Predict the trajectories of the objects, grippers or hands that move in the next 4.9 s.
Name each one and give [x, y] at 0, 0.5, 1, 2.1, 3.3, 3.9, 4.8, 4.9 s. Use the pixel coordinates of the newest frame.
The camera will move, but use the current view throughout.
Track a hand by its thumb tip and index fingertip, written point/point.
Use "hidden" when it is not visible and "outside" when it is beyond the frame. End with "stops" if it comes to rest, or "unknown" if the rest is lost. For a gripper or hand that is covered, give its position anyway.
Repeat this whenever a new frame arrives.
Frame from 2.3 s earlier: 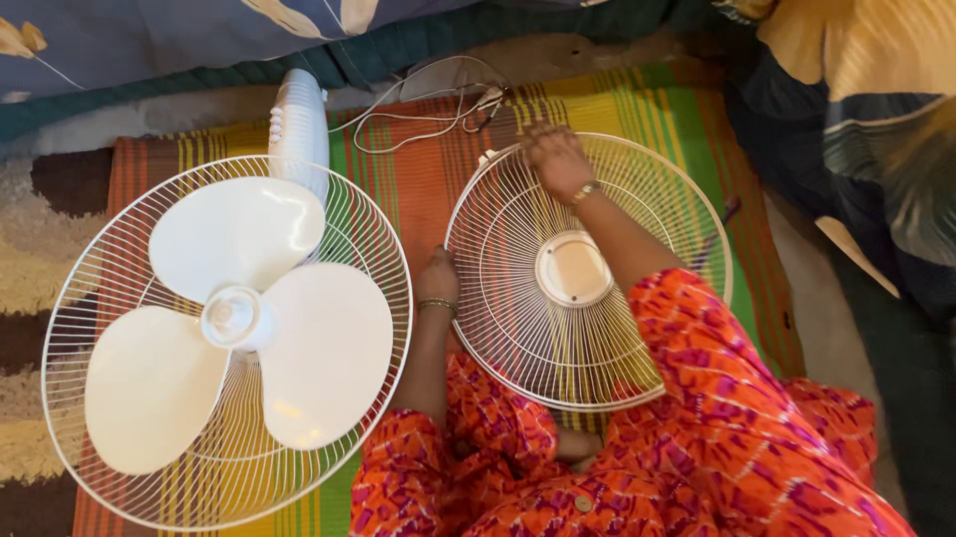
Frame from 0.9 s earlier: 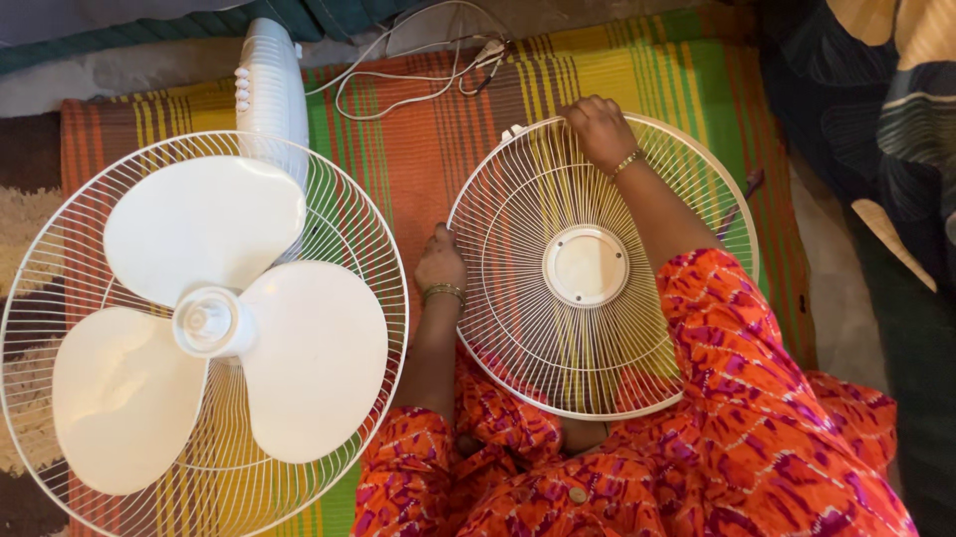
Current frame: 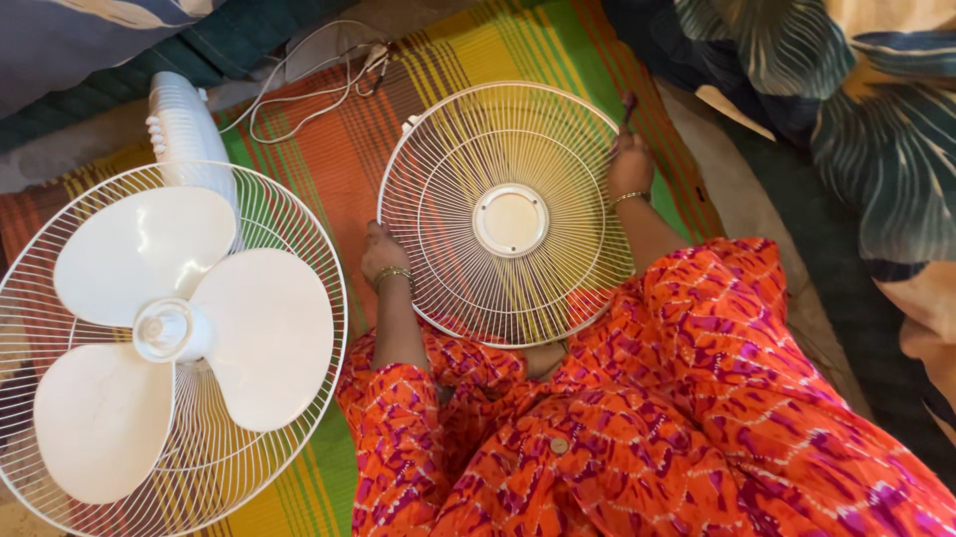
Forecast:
round white wire fan grille: [511, 221] [506, 213] [503, 212] [469, 168] [486, 194] [482, 198] stops
white plastic fan rim ring: [508, 215] [506, 205] [504, 203] [468, 155] [487, 186] [483, 191] stops
left hand: [384, 235]/[380, 229] [387, 242]/[380, 235] [383, 244]/[374, 240] [372, 242]/[362, 247] [387, 261]/[377, 259] [406, 256]/[382, 248] [371, 259]/[373, 256] [373, 258]/[370, 255]
right hand: [620, 158]/[620, 131] [633, 179]/[638, 156] [634, 190]/[637, 190] [603, 151]/[598, 150] [598, 145]/[609, 141] [596, 160]/[590, 181] [603, 169]/[603, 185] [606, 170]/[607, 182]

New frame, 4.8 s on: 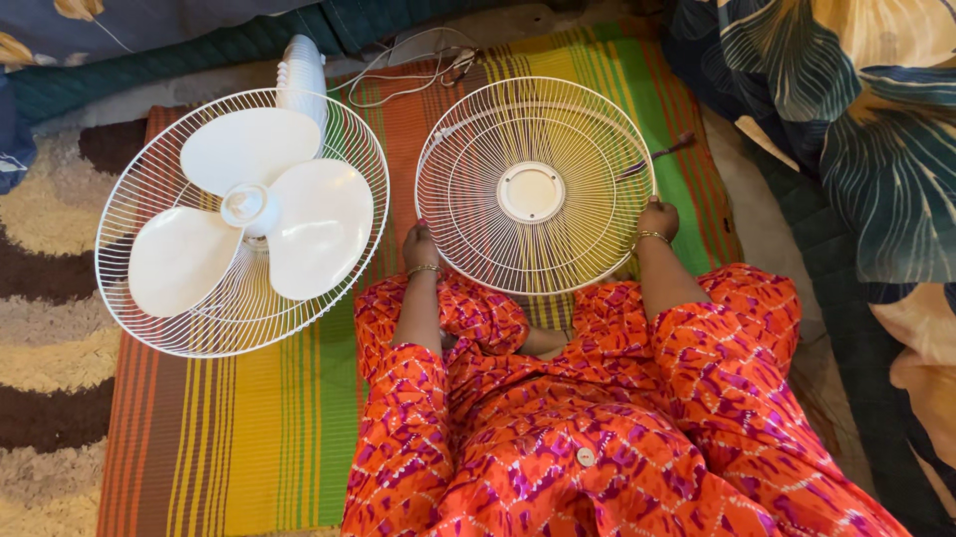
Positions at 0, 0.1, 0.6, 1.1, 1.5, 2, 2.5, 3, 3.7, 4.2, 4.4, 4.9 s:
round white wire fan grille: [530, 192] [531, 190] [533, 193] [534, 193] [534, 195] [532, 194] [534, 194] [533, 190] [533, 191] [538, 171] stops
white plastic fan rim ring: [535, 191] [536, 188] [538, 190] [541, 186] [537, 172] [541, 180] [540, 181] [538, 180] [537, 181] [542, 158] [540, 151] [539, 159]
left hand: [422, 219]/[424, 220] [424, 218]/[422, 217] [430, 232]/[423, 226] [425, 222]/[422, 219] [423, 225]/[416, 215] [426, 228]/[421, 224] [424, 227]/[418, 220] [425, 229]/[424, 227] [430, 232]/[423, 226] [442, 206]/[436, 193] [478, 241]/[468, 231] [465, 243]/[450, 232]
right hand: [654, 187]/[650, 204] [657, 188]/[655, 201] [660, 193]/[656, 199] [664, 186]/[660, 189] [665, 179]/[662, 180] [670, 181]/[668, 181] [670, 182]/[668, 181] [664, 177]/[664, 176] [656, 191]/[655, 193] [662, 196]/[649, 201] [662, 190]/[647, 194] [655, 178]/[649, 179]

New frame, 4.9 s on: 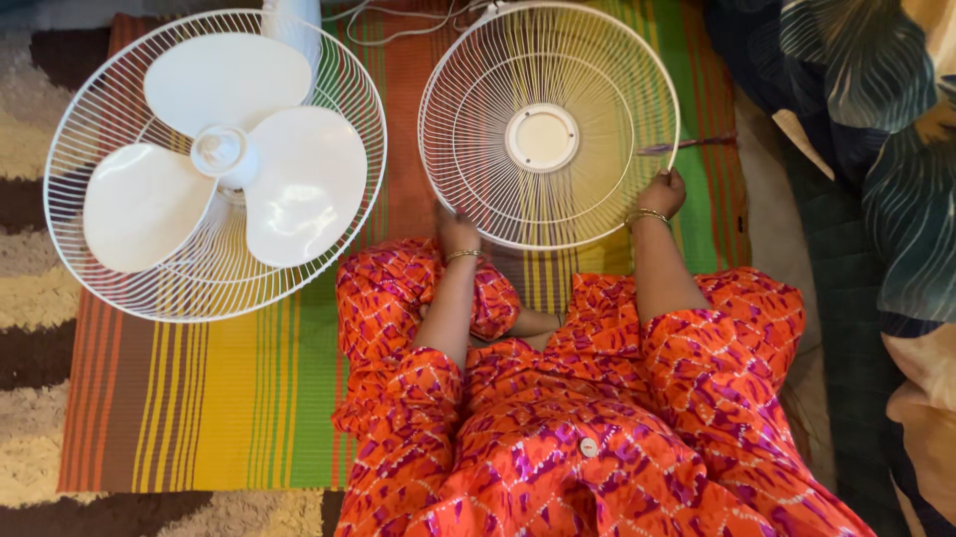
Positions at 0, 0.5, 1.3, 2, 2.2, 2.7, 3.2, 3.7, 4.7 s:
round white wire fan grille: [542, 137] [534, 144] [539, 144] [536, 152] [537, 149] [531, 150] [526, 142] stops
left hand: [460, 209]/[444, 195] [424, 188]/[420, 184] [424, 133]/[420, 125] [424, 115]/[421, 114] [425, 121]/[418, 106] [410, 143]/[398, 124] [477, 218]/[447, 202] [517, 256]/[527, 253] [468, 241]/[472, 240]
right hand: [667, 161]/[660, 161] [667, 162]/[667, 156] [674, 167]/[676, 150] [674, 171]/[679, 155] [675, 166]/[680, 150] [659, 184]/[666, 185] [605, 229]/[618, 245] [601, 215]/[610, 242] [640, 187]/[641, 194]

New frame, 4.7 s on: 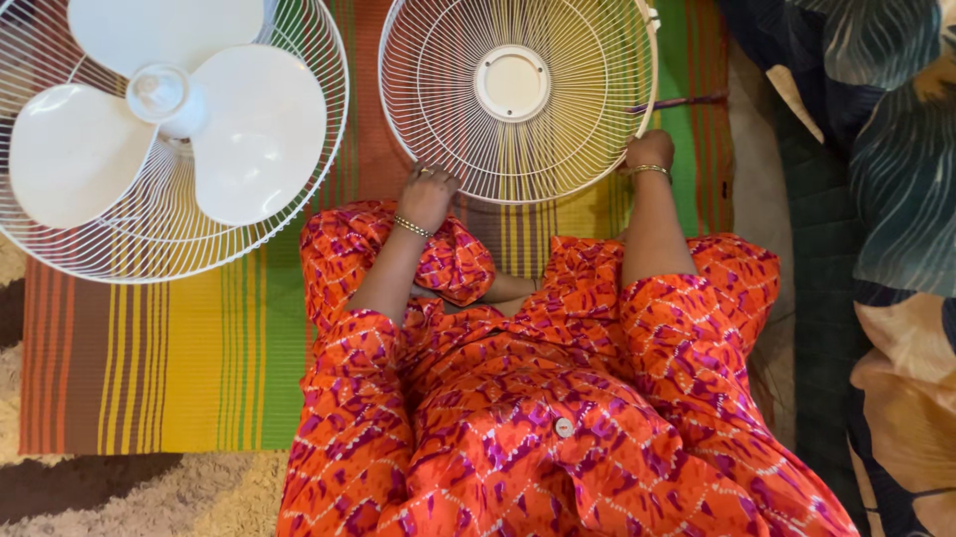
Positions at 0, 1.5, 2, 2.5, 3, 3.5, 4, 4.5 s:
round white wire fan grille: [512, 84] [523, 110] [507, 99] [506, 97] [505, 89] [554, 40] [557, 117] [552, 118]
white plastic fan rim ring: [518, 69] [534, 105] [528, 97] [531, 93] [541, 79] [489, 3] [470, 52] [463, 73]
left hand: [452, 189]/[456, 188] [511, 228]/[519, 227] [501, 217]/[505, 211] [499, 215]/[501, 212] [518, 191]/[521, 190] [503, 72]/[509, 56] [418, 131]/[422, 127] [416, 153]/[382, 162]
right hand: [630, 136]/[631, 145] [603, 195]/[602, 201] [608, 167]/[620, 169] [612, 162]/[622, 161] [661, 138]/[649, 135] [670, 132]/[651, 124] [657, 132]/[657, 127] [737, 96]/[731, 97]

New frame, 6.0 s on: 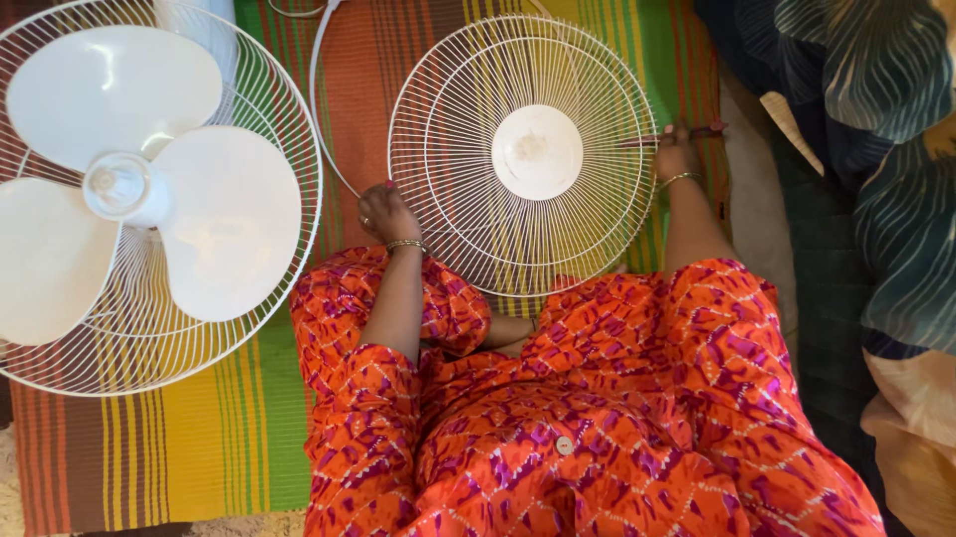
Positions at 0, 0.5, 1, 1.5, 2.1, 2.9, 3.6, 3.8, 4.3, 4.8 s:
round white wire fan grille: [533, 152] [533, 149] [548, 135] [499, 111] stops
white plastic fan rim ring: [445, 104] [448, 84] [465, 69] [111, 72] [228, 181] [162, 147] stops
purple and pink toothbrush: [672, 137] [671, 138] [685, 156] [693, 165] [622, 118] [580, 155] [642, 175] [605, 152] [614, 173] [578, 144]
left hand: [389, 187]/[387, 187] [392, 184]/[379, 175] [384, 158]/[363, 145] outside [330, 233]/[247, 219] [530, 189]/[490, 122] [532, 179]/[476, 98] [534, 170]/[478, 102] [518, 150]/[480, 100] [524, 150]/[476, 99]
right hand: [668, 124]/[676, 121] [671, 123]/[679, 127] [679, 175]/[691, 169] [702, 149]/[694, 151] [620, 130]/[606, 118] [585, 162]/[559, 140] [594, 185]/[591, 189] [573, 158]/[560, 144] [573, 182]/[567, 180] [541, 154]/[524, 152]

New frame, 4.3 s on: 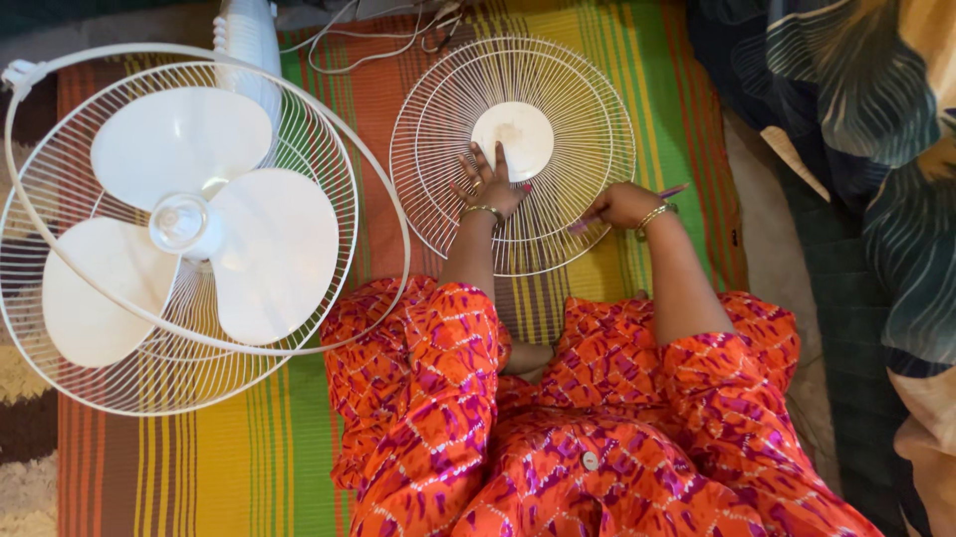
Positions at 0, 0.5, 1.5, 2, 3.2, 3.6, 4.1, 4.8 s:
purple and pink toothbrush: [627, 209] [586, 183] [558, 236] [538, 250] [554, 224] [556, 179] [598, 168] [599, 172]
left hand: [533, 188]/[495, 143] [538, 188]/[491, 142] [517, 243]/[504, 215] [494, 244]/[491, 247] [510, 252]/[443, 202] stops
right hand: [588, 217]/[582, 215] [556, 192]/[538, 190] [532, 233]/[526, 226] [537, 257]/[537, 248] [558, 233]/[559, 225] [562, 191]/[563, 186] [604, 177]/[605, 175] [591, 188]/[595, 182]

